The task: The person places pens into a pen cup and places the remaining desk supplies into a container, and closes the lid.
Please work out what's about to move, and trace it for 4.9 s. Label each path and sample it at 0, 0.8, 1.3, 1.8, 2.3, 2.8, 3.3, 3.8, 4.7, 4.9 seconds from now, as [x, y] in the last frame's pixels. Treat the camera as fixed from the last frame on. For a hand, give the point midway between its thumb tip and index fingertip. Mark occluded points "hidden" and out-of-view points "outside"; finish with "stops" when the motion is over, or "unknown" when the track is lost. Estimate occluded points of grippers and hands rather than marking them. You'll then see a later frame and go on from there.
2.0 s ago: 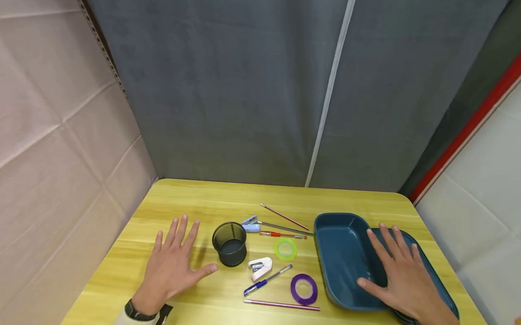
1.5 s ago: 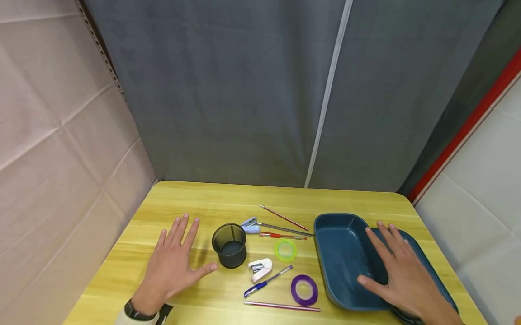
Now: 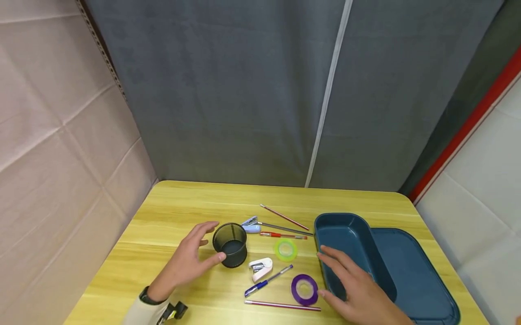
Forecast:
red pencil with white eraser: [282, 305] [282, 305] [282, 305] [282, 305] [276, 306] [273, 304] [275, 295] [272, 283] [264, 251] [263, 247]
right hand: [317, 275] [289, 293] [276, 300] [270, 306] [270, 310] [270, 309] [273, 302] [270, 288] [262, 256] [259, 248]

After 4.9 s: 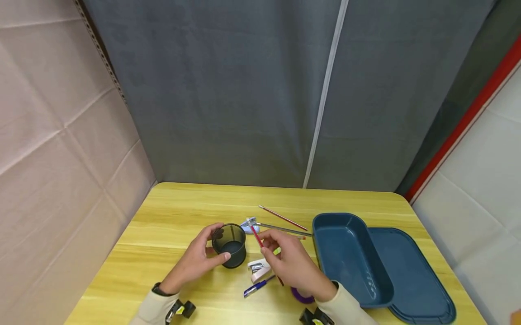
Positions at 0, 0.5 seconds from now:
red pencil with white eraser: [262, 246] [255, 233]
right hand: [258, 248] [249, 229]

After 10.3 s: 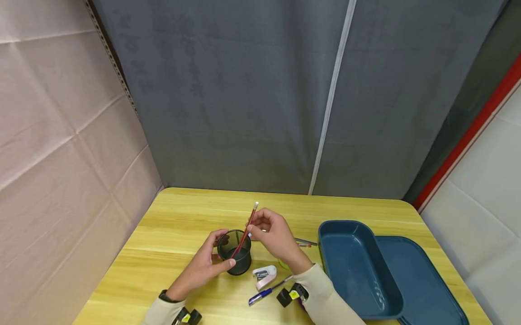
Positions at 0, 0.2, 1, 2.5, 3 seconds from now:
red pencil with white eraser: [247, 227] [248, 231] [248, 241] stops
right hand: [247, 227] [248, 230] [253, 234] [268, 247] [268, 264]

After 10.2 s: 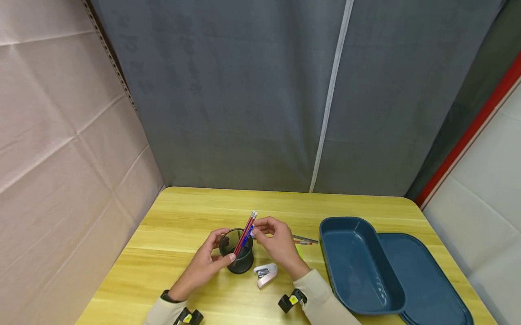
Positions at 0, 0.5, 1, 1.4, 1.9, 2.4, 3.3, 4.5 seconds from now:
red capped pen: [302, 243] [302, 243] [302, 243] [302, 243] [302, 243] [283, 240] [286, 241] [278, 230]
right hand: [252, 230] [257, 228] [261, 228] [266, 230] [267, 237] [269, 242] [267, 239] [269, 224]

